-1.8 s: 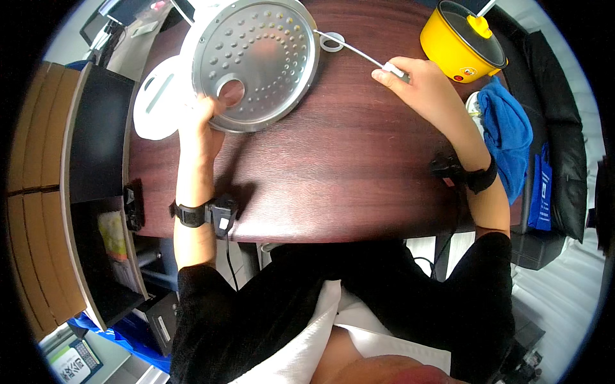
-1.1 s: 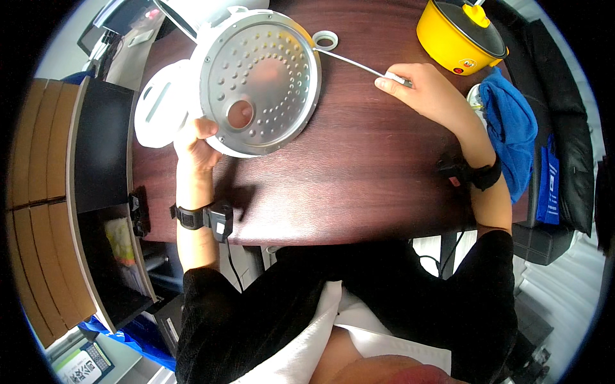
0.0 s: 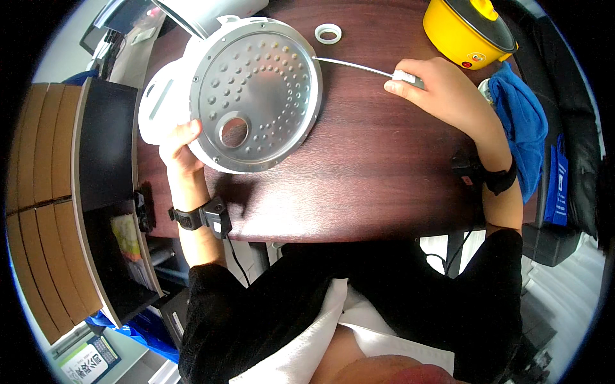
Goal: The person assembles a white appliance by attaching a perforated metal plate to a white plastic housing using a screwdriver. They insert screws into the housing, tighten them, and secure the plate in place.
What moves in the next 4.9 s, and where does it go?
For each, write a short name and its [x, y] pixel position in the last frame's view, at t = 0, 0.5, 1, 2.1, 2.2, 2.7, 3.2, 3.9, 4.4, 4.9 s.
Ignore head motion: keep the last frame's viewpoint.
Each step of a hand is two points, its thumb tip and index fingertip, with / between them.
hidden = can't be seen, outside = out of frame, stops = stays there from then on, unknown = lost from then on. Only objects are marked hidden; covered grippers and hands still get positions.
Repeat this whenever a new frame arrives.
screwdriver with white and grey handle: [395, 76] [399, 81] [399, 84] [394, 81] [395, 80] [386, 89] [376, 102] [372, 91] [386, 77] [375, 81]
left hand: [193, 126]/[195, 86] [186, 130]/[189, 87] [186, 135]/[192, 105] [183, 134]/[192, 124] [183, 134]/[192, 125] [187, 139]/[192, 97] [191, 137]/[194, 85] [194, 136]/[200, 82] [193, 140]/[200, 89] [192, 143]/[190, 84]
right hand: [391, 87]/[406, 83] [401, 93]/[413, 79] [400, 97]/[411, 86] [387, 94]/[409, 92] [391, 91]/[411, 88] [385, 94]/[409, 117] [375, 87]/[387, 128] [383, 71]/[381, 118] [377, 84]/[398, 87] [369, 82]/[387, 108]

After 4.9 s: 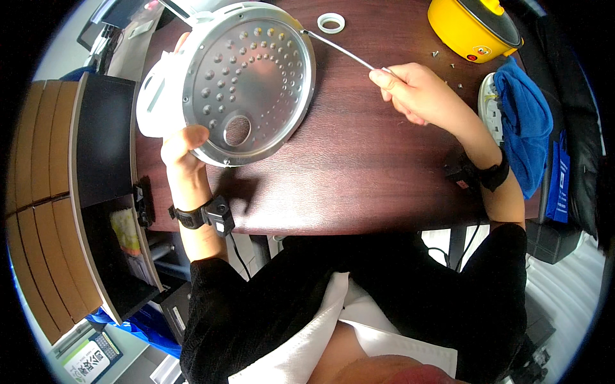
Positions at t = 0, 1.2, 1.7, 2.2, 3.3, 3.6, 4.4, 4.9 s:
round white lid with perforated metal plate: [246, 84] [245, 85] [247, 84] [248, 89] [254, 82] [256, 79] [260, 67] [263, 68]
screwdriver with white and grey handle: [379, 72] [399, 52] [404, 54] [403, 59] [421, 37] [377, 27] [419, 63] [423, 80]
left hand: [191, 136]/[188, 76] [178, 124]/[188, 77] [179, 123]/[188, 76] [183, 128]/[190, 79] [202, 109]/[194, 63] [206, 109]/[209, 82] [218, 128]/[221, 84] [218, 129]/[221, 87]
right hand: [373, 72]/[391, 100] [404, 68]/[410, 48] [408, 68]/[415, 48] [406, 73]/[415, 53] [394, 43]/[396, 51] [348, 40]/[343, 34] [418, 77]/[415, 59] [427, 95]/[423, 71]

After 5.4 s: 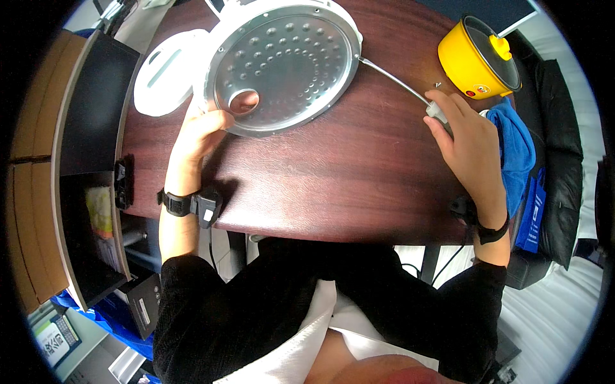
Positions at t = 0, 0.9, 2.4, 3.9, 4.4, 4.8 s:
round white lid with perforated metal plate: [283, 66] [279, 69] [274, 69] [226, 54] [273, 76] [303, 95]
screwdriver with white and grey handle: [431, 107] [427, 106] [384, 115] [410, 100] stops
left hand: [227, 116]/[233, 72] [231, 121]/[236, 71] [237, 118]/[244, 73] [143, 79]/[174, 52] [199, 66]/[220, 53] [213, 84]/[244, 73]
right hand: [431, 119]/[434, 98] [426, 119]/[428, 96] [392, 109]/[371, 113] [411, 109]/[420, 102] [410, 110]/[417, 109] [404, 99]/[388, 95]

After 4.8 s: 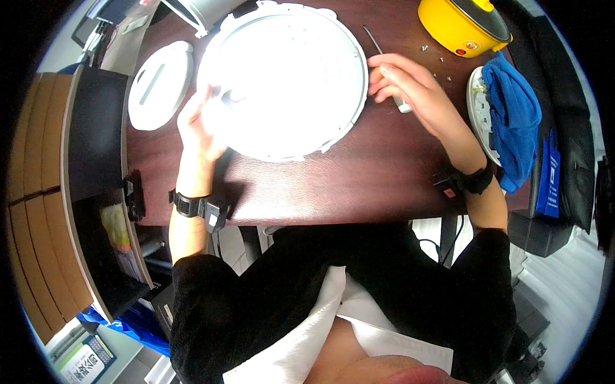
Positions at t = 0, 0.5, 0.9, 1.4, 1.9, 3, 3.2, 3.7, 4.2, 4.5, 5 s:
round white lid with perforated metal plate: [283, 83] [299, 95] [299, 91] [314, 88] [303, 103] [282, 96] stops
screwdriver with white and grey handle: [388, 69] [388, 69] [388, 69] [388, 69] [379, 73] [383, 81] stops
blue cloth: [512, 115] [512, 115] [512, 115] [512, 115] [512, 115] [571, 162] [569, 176] [533, 170] [528, 182] stops
round white appliance base with wires: [483, 113] [483, 113] [483, 113] [483, 113] [483, 113] [483, 113] [483, 113] [483, 113] [483, 113] [503, 121] [500, 119]
left hand: [195, 91]/[221, 74] [208, 91]/[248, 81] [223, 90]/[258, 83] [258, 97]/[260, 86] [253, 96]/[253, 92] [222, 84]/[228, 83] stops
right hand: [385, 67]/[369, 67] [378, 90]/[354, 86] [375, 71]/[358, 79] [368, 83]/[366, 80] [378, 82]/[382, 89] unknown

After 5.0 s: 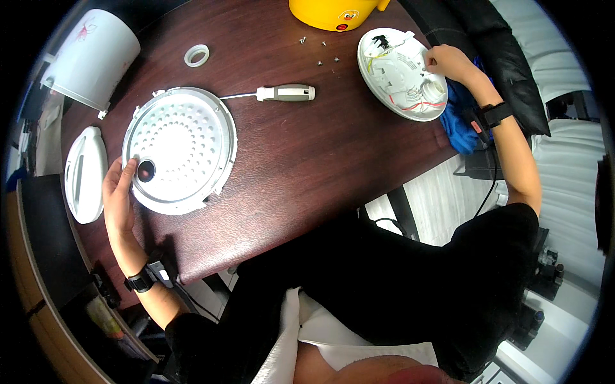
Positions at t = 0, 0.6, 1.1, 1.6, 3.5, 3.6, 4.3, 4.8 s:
round white lid with perforated metal plate: [180, 150] [180, 150] [180, 150] [180, 150] [180, 150] [180, 150] [187, 134] [201, 121]
small metal screw: hidden hidden [425, 58] [325, 109] hidden hidden hidden hidden
left hand: [131, 161]/[137, 155] [130, 159]/[135, 155] [131, 158]/[137, 154] [141, 156]/[146, 153] [132, 158]/[134, 157] [131, 158]/[133, 158] [139, 155]/[126, 141] [161, 170]/[133, 144]
right hand: [431, 67]/[432, 65] [430, 69]/[431, 67] [425, 63]/[427, 60] [330, 102]/[333, 99] [380, 57]/[388, 60] [389, 66]/[396, 69] [428, 127]/[428, 131] [427, 127]/[426, 132]

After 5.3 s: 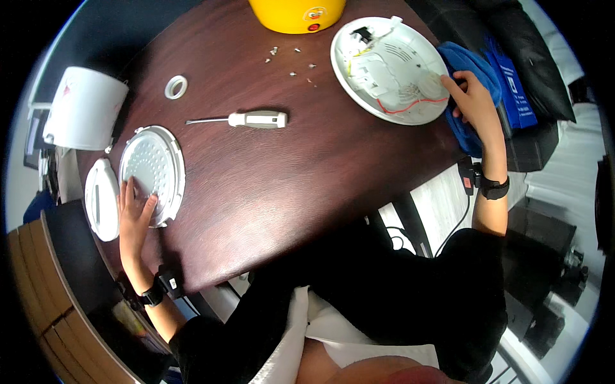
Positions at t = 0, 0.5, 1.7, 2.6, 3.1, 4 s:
round white appliance base with wires: [390, 71] [392, 71] [370, 71] [369, 71] [364, 69] [362, 68]
small metal screw: [420, 66] [420, 66] hidden hidden [320, 13] hidden
left hand: [153, 199]/[131, 180] [200, 158]/[197, 134] [395, 68]/[395, 63] [392, 55]/[383, 49] [319, 28]/[308, 23] [179, 66]/[181, 59]
right hand: [444, 79]/[451, 83] [429, 69]/[428, 82] [406, 89]/[409, 88] [405, 89]/[410, 91] [407, 88]/[407, 85] [425, 80]/[416, 78]

